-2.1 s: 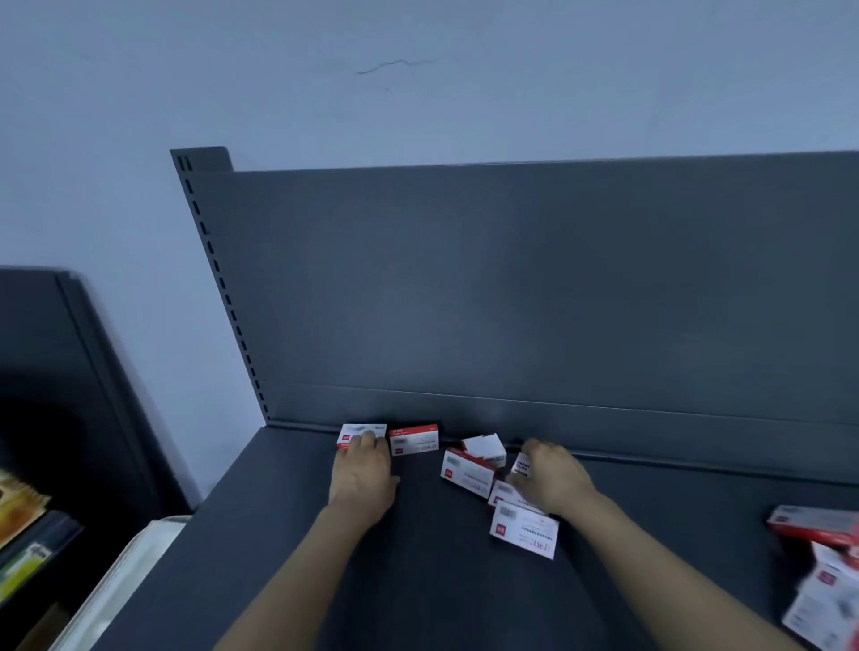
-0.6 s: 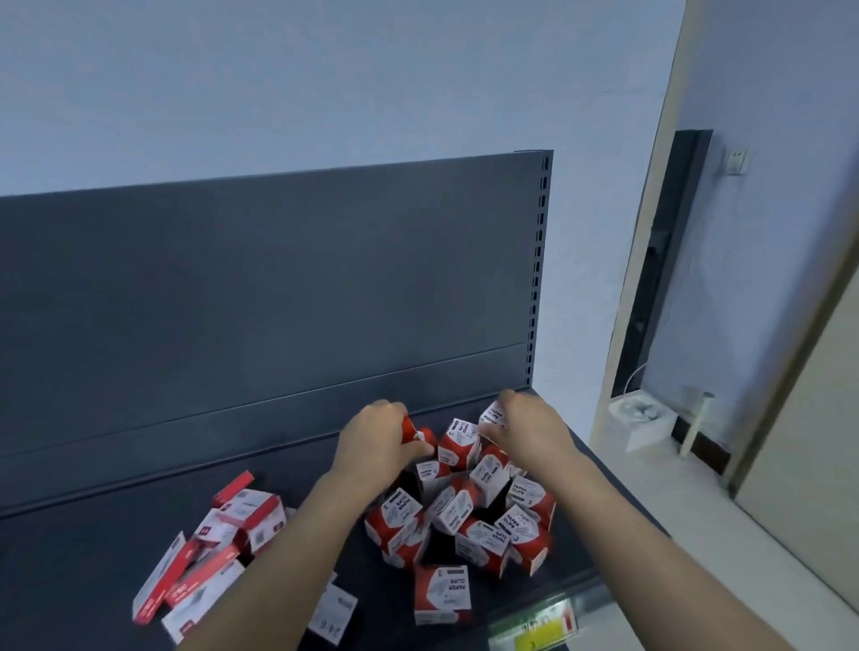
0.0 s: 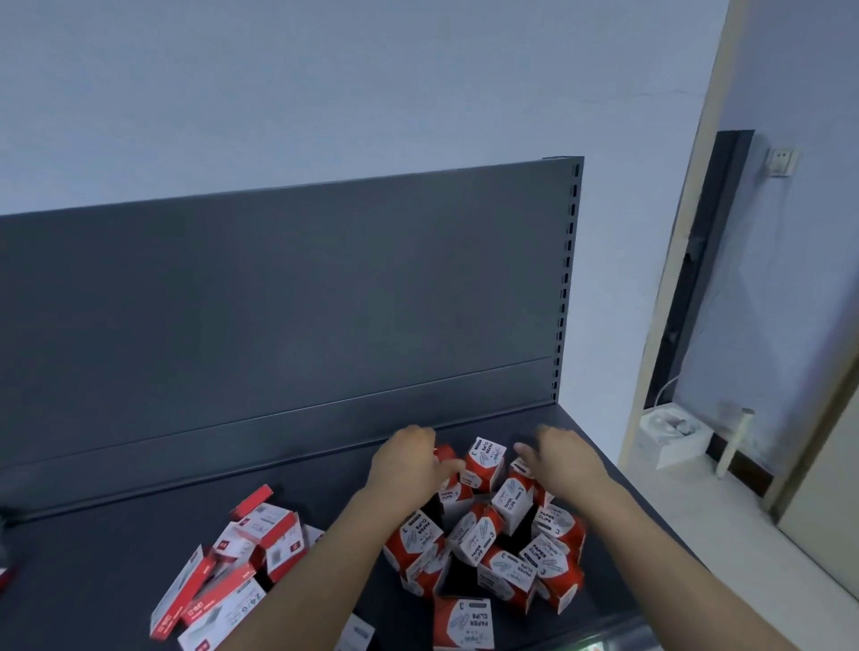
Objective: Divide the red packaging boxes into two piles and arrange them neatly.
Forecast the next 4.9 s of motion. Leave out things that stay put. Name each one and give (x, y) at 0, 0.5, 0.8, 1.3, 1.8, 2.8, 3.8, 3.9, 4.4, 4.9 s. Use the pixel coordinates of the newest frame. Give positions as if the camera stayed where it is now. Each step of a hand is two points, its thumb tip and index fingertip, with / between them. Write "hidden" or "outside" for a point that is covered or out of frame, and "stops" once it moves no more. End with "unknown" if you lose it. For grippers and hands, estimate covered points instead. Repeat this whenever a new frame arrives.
red and white staple box: outside outside outside outside outside (228, 486) hidden hidden hidden (213, 522)
red and white staple box: outside outside outside outside outside (289, 500) (274, 520) stops
left hand: (464, 457)/(433, 440) (286, 413)/(240, 372) (121, 451)/(77, 412) outside outside (216, 483)/(214, 481) (219, 489)/(211, 482) (195, 481)/(183, 461) outside outside
right hand: (514, 440)/(532, 447) (327, 421)/(357, 368) (125, 459)/(177, 395) outside outside (267, 485)/(301, 471) (258, 461)/(277, 439) (226, 458)/(248, 413) (22, 530)/(67, 477) outside

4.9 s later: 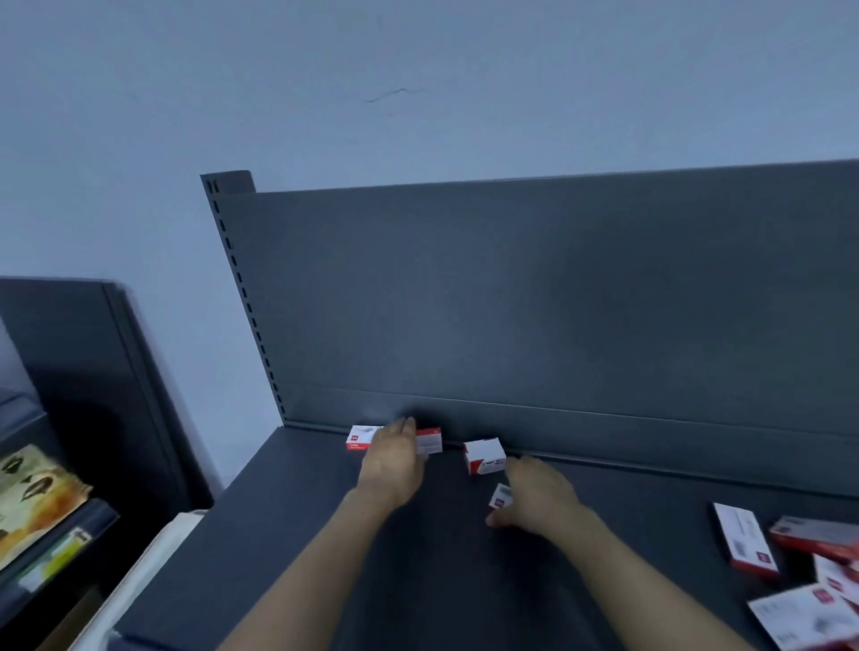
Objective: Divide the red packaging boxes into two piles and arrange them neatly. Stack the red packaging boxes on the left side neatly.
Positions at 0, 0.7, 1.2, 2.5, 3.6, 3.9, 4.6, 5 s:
red and white staple box: (362, 436) (362, 436) (362, 436) (362, 436) (384, 438) (386, 439) (506, 417) (771, 461)
red and white staple box: (427, 440) (424, 440) (594, 415) outside stops
orange and white paper clip box: (485, 455) (485, 455) (485, 455) (485, 455) (469, 454) (468, 456) (573, 447) outside
red and white staple box: (502, 497) (506, 499) (666, 472) outside stops
left hand: (423, 447)/(409, 414) (403, 437)/(412, 431) (592, 411)/(589, 403) (855, 509)/(795, 432) (388, 444)/(376, 411) (391, 446)/(381, 424) (515, 427)/(508, 415) (799, 475)/(779, 447)
right hand: (485, 520)/(504, 474) (505, 506)/(516, 480) (668, 486)/(684, 462) outside (468, 453)/(467, 436) (470, 448)/(470, 442) (558, 463)/(574, 433) outside

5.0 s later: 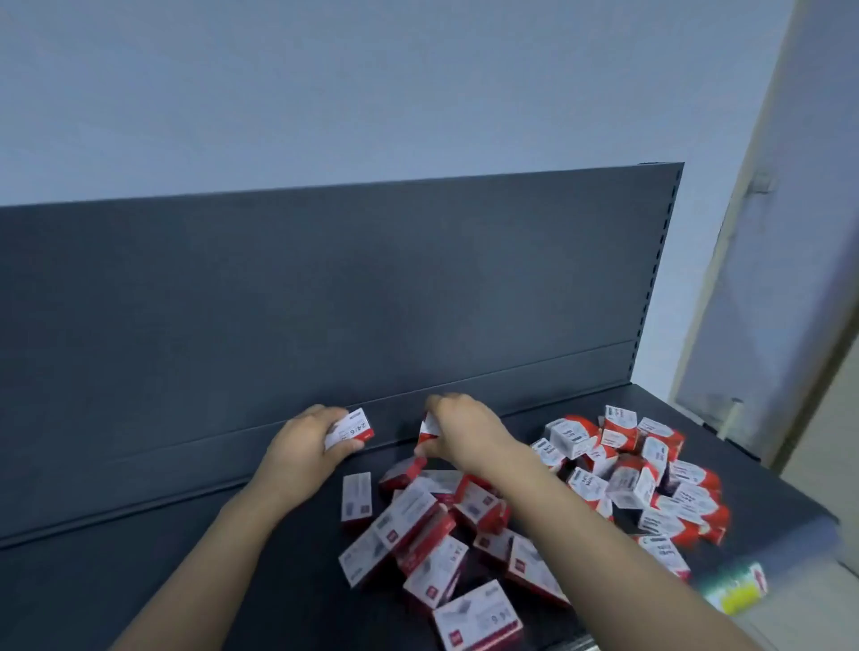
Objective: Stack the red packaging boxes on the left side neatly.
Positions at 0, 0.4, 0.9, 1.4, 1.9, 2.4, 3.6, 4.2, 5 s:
red and white staple box: (349, 430) (428, 435) (434, 467) (420, 469) stops
orange and white paper clip box: (429, 428) (572, 407) (583, 411) (598, 417) stops
red and white staple box: (475, 617) (475, 617) (475, 617) (475, 617) (492, 610) (486, 616) (510, 572) (528, 592) (546, 579)
red and white staple box: (501, 643) (501, 643) (501, 643) (501, 643) (501, 642) (499, 635) (500, 616) (507, 640) outside
red and white staple box: (537, 570) (537, 570) (537, 570) (537, 570) hidden hidden (542, 600) (549, 598) (566, 604)
left hand: (360, 435)/(354, 416) (444, 439)/(429, 443) (447, 470)/(426, 473) (464, 469)/(448, 434) (509, 620)/(482, 567) (505, 644)/(479, 599) (539, 634)/(488, 580) (534, 639)/(503, 573) (453, 591)/(418, 572)
right hand: (415, 445)/(431, 413) (553, 418)/(566, 395) (555, 419)/(576, 401) (542, 411)/(560, 378) (508, 623)/(498, 562) (500, 635)/(474, 566) (514, 579)/(515, 573) (539, 611)/(553, 550) (573, 605)/(557, 595)

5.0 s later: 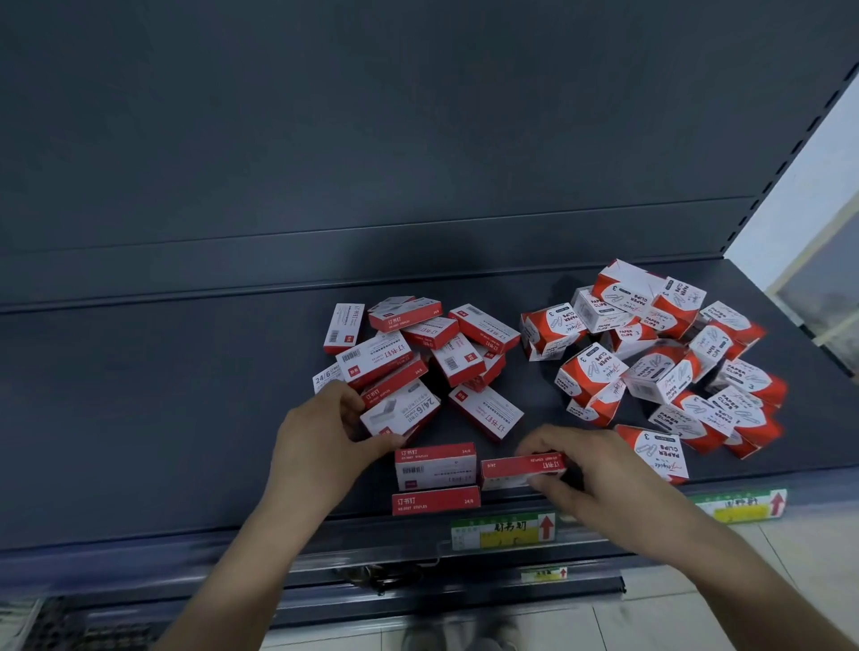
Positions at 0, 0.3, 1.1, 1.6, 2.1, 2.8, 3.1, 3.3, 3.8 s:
red and white staple box: (522, 470) (521, 465) (521, 487) (521, 486) (533, 488) stops
red and white staple box: (401, 411) (404, 416) (435, 455) (444, 448) (482, 391) (513, 464) (520, 462) stops
red and white staple box: (393, 381) (393, 381) (393, 381) (393, 381) (401, 380) (411, 378) (440, 406) (456, 433) (431, 447)
left hand: (403, 432)/(369, 407) (393, 434)/(384, 419) (448, 452)/(444, 418) (473, 457)/(466, 435) (476, 382)/(477, 353) (414, 396)/(399, 391) (447, 394)/(433, 381) (445, 418)/(442, 408) (447, 463)/(442, 428)
right hand: (524, 475)/(509, 463) (519, 476)/(513, 458) (495, 495)/(486, 466) (487, 512)/(479, 463) (493, 414)/(478, 386) (506, 438)/(502, 435) (471, 418)/(504, 397) (467, 413)/(493, 389) (487, 419)/(521, 400)

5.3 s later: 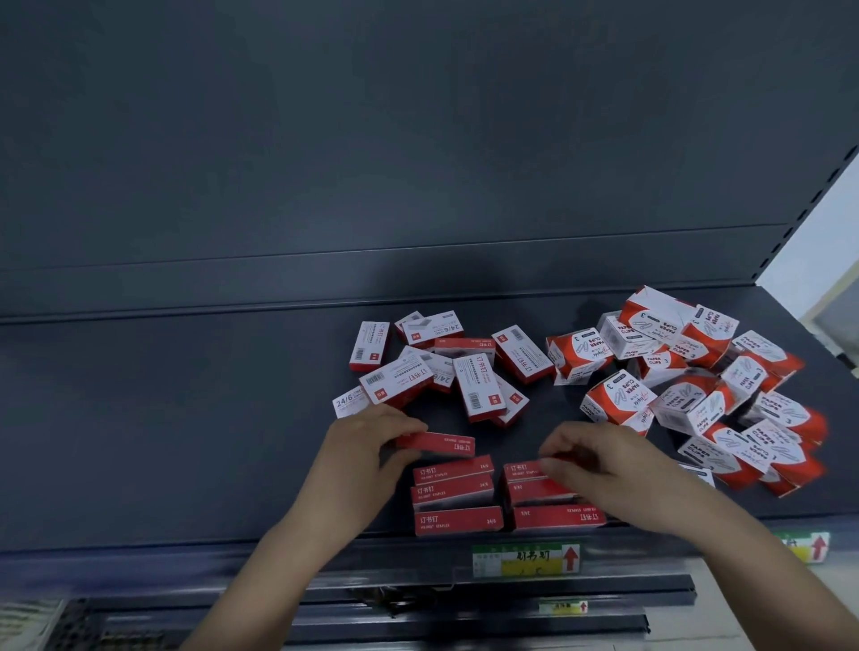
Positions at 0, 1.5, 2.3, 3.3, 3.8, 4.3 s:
red and white staple box: (396, 380) (396, 380) (396, 380) (406, 369) (450, 408) (455, 446)
red and white staple box: (479, 385) (530, 424) (536, 452) stops
red and white staple box: (438, 443) (437, 437) (463, 451) (457, 461) stops
red and white staple box: (509, 401) (509, 401) (509, 401) (479, 378) (523, 406) (527, 447)
left hand: (419, 443)/(429, 416) (459, 443)/(470, 407) (473, 416)/(482, 419) (428, 385)/(407, 353) (456, 412)/(442, 381) (455, 421)/(435, 450)
right hand: (535, 461)/(534, 468) (526, 421)/(519, 406) (549, 429)/(532, 436) (463, 387)/(478, 355) (501, 433)/(501, 389) (522, 435)/(501, 433)

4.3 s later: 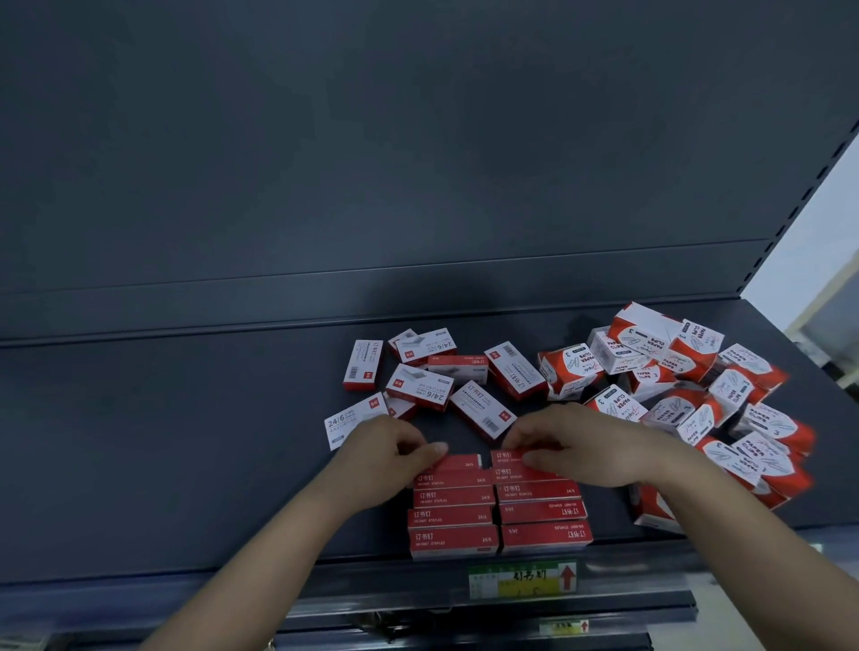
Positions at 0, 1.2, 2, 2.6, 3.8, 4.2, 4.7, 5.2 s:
red and white staple box: (456, 368) (456, 368) (456, 368) (456, 368) (456, 368) (456, 368) (448, 369) (500, 411)
red and white staple box: (354, 420) (350, 430) (444, 449) stops
red and white staple box: (482, 409) (476, 407) (510, 442) (519, 439) stops
red and white staple box: (420, 387) (420, 387) (420, 387) (420, 387) (401, 386) (447, 435) stops
red and white staple box: (399, 404) (399, 404) (399, 404) (399, 404) (399, 404) (399, 404) (412, 402) (432, 387)
red and white staple box: (514, 369) (514, 369) (514, 369) (492, 357) (513, 429) (510, 430) (520, 429) (520, 429)
left hand: (449, 439)/(430, 469) (351, 435)/(350, 427) (420, 429)/(439, 431) (409, 416)/(380, 400) (387, 391)/(395, 379) (423, 426)/(439, 430) (410, 416)/(418, 381) (430, 392)/(436, 377)
right hand: (516, 452)/(496, 450) (480, 400)/(475, 372) (523, 431)/(508, 436) (499, 366)/(509, 354) (528, 423)/(503, 415) (522, 422)/(500, 422) (445, 372)/(455, 349) (507, 410)/(500, 408)

